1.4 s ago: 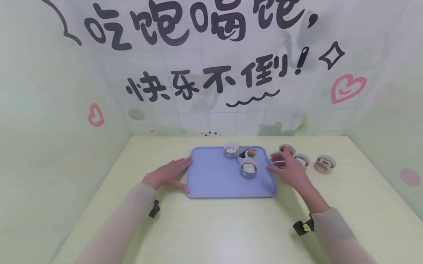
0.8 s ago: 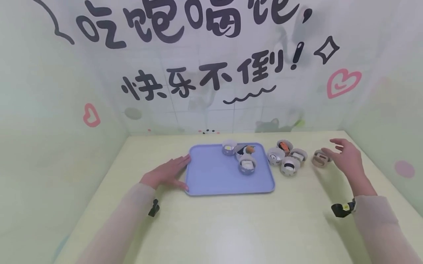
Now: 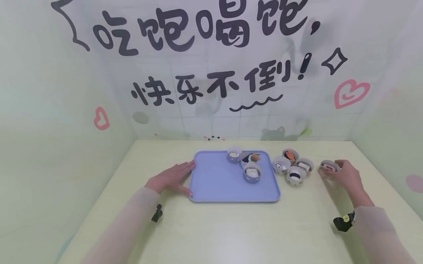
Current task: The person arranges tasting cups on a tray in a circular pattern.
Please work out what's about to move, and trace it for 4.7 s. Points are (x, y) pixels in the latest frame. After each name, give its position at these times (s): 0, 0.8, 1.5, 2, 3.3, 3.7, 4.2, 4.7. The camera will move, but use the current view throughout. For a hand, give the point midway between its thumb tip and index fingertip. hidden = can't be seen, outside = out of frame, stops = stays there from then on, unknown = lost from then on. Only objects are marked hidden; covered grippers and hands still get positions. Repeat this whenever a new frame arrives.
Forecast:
brown cup with red-centered sushi: (329, 169) (332, 170) (321, 166) (282, 176) (252, 187) stops
right hand: (326, 166) (328, 165) (315, 163) (276, 174) (248, 186) (251, 184) (269, 175) (285, 171)

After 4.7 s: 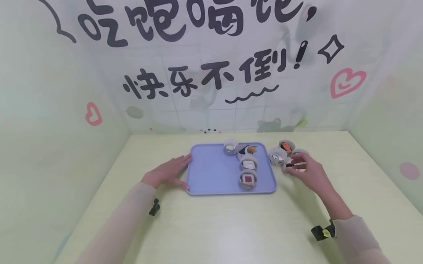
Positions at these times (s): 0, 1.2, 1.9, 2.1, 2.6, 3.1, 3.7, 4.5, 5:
white cup with seaweed-banded sushi: (290, 166) (292, 167) (291, 168) (293, 170) (290, 166) (271, 162) (245, 164) (231, 166) (230, 179)
right hand: (282, 163) (292, 166) (287, 166) (288, 166) (284, 162) (265, 158) (239, 159) (223, 165) (222, 177)

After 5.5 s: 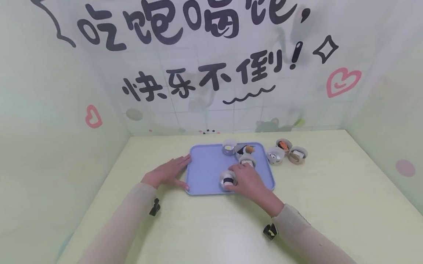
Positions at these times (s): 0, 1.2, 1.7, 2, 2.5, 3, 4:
right hand: (221, 178) (301, 143) (298, 149) (297, 154) (294, 154) (296, 153) (289, 148)

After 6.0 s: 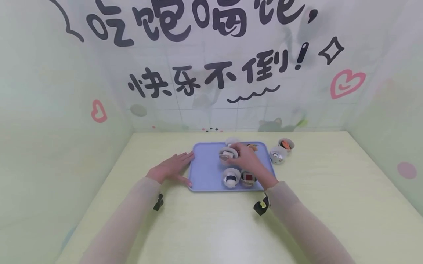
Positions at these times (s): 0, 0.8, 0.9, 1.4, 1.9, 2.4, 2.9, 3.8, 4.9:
brown cup with white square sushi: (228, 155) (218, 168) stops
right hand: (222, 154) (211, 166) (211, 167) (213, 164) (220, 158) (232, 152) (248, 150) (273, 145) (279, 153)

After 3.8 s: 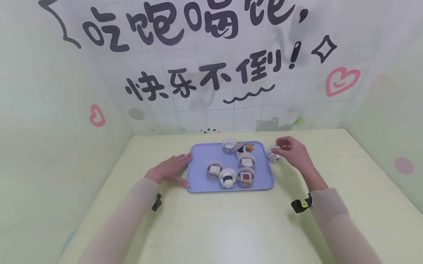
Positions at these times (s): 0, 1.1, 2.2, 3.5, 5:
white cup with patterned rice ball: (274, 154) (275, 154) (275, 152) (265, 145) (215, 149)
right hand: (269, 144) (275, 152) (272, 149) (261, 143) (211, 147)

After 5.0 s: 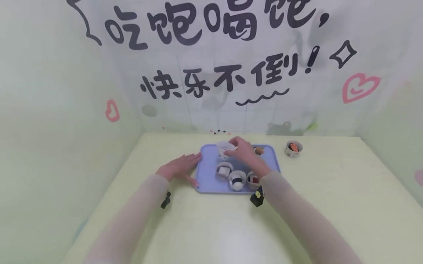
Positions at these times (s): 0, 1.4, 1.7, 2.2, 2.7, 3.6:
white cup with patterned rice ball: (226, 150) (221, 160) stops
cup with orange salmon sushi: (293, 149) (293, 149) (293, 149) (294, 150) (293, 151) (259, 134)
right hand: (222, 148) (285, 124) (293, 131) (289, 147) (289, 146) (254, 130)

